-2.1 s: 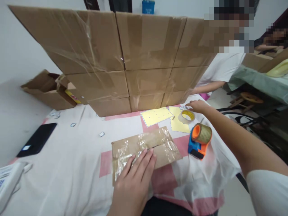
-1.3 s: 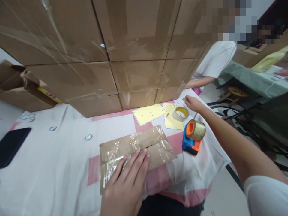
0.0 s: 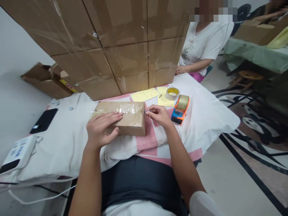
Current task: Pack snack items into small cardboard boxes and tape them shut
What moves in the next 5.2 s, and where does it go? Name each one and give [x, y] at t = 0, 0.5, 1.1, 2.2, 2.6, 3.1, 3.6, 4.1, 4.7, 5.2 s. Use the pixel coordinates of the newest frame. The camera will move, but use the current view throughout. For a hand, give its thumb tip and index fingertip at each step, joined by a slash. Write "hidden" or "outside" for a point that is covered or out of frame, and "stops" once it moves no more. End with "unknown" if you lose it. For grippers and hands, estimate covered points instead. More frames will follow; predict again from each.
small taped cardboard box: [120, 118] [120, 118] [120, 118] [115, 120] stops
small white sticker label: [147, 112] [145, 122] [146, 120] [137, 132] [138, 130] [138, 131] [137, 129] [138, 130] [136, 131] [134, 130]
left hand: [118, 127]/[122, 119] [118, 127]/[122, 119] [118, 127]/[122, 119] [136, 135]/[125, 130] [136, 135]/[124, 130] [135, 135]/[124, 132] [133, 135]/[123, 132] [134, 135]/[123, 132] [134, 133]/[122, 130] [133, 133]/[123, 128]
right hand: [144, 114]/[147, 113] [145, 123]/[146, 122] [144, 122]/[147, 121] [135, 133]/[136, 125] [136, 132]/[136, 125] [136, 132]/[137, 126] [135, 130]/[138, 126] [136, 132]/[134, 124] [136, 131]/[131, 124] [135, 131]/[131, 124]

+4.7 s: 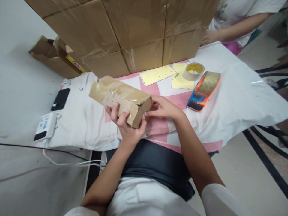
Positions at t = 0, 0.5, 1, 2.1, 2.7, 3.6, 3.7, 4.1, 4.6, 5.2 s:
small taped cardboard box: [122, 100] [122, 99] [122, 99] [123, 100] [127, 101] [247, 60] [245, 61] [242, 62] [226, 54] [226, 54]
yellow snack box: [76, 64] [76, 64] [76, 64] [76, 64] [76, 64] [76, 64] [76, 64] [76, 64] [76, 64] [69, 51]
left hand: [144, 117]/[130, 112] [142, 117]/[130, 111] [141, 117]/[130, 111] [141, 121]/[130, 111] [137, 123]/[130, 111] [88, 129]/[50, 111] [76, 121]/[44, 106] [68, 96]/[46, 84] [50, 79]/[26, 82] [75, 68]/[56, 69]
right hand: [146, 115]/[141, 107] [144, 115]/[141, 107] [144, 114]/[140, 107] [148, 115]/[141, 95] [144, 123]/[147, 92] [265, 128]/outside unknown

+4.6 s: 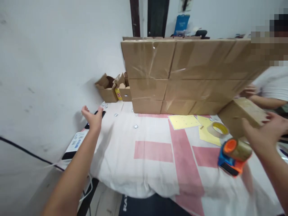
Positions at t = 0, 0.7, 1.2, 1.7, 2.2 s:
open cardboard box with torn flaps: [107, 89] [108, 87] [105, 86] [75, 80] [155, 122]
yellow snack box: [118, 93] [118, 87] [118, 88] [98, 93] [166, 145]
left hand: [103, 108]/[86, 106] [115, 98]/[102, 96] [113, 95]/[98, 91] [82, 100]/[45, 88] [144, 148]/[131, 126]

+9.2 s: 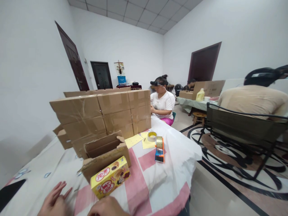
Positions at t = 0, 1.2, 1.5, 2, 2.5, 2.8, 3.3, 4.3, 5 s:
left hand: [67, 194]/[66, 188] [67, 194]/[65, 188] [67, 194]/[65, 187] [67, 195]/[66, 187] [67, 192]/[66, 186] [69, 189]/[66, 185] stops

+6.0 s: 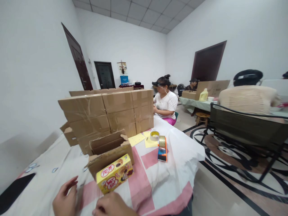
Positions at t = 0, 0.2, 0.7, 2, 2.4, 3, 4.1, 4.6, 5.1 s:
open cardboard box with torn flaps: [110, 154] [110, 154] [110, 154] [110, 154] [110, 154] [117, 149] [118, 152] [115, 151] [120, 148]
yellow snack box: [115, 175] [115, 175] [115, 175] [115, 175] [115, 175] [115, 175] [132, 142] [114, 149] [119, 150]
left hand: [76, 186]/[75, 178] [77, 185]/[75, 178] [78, 184]/[77, 177] [79, 182]/[77, 177] [92, 180]/[85, 168] [92, 177]/[93, 157] [98, 175]/[102, 168] [96, 173]/[100, 167] [96, 172]/[99, 166]
right hand: outside/[95, 215] outside/[95, 214] outside/[96, 215] outside [108, 196]/[106, 200] [136, 142]/[133, 138] [131, 152]/[130, 140] [117, 151]/[115, 147] [128, 140]/[127, 142]

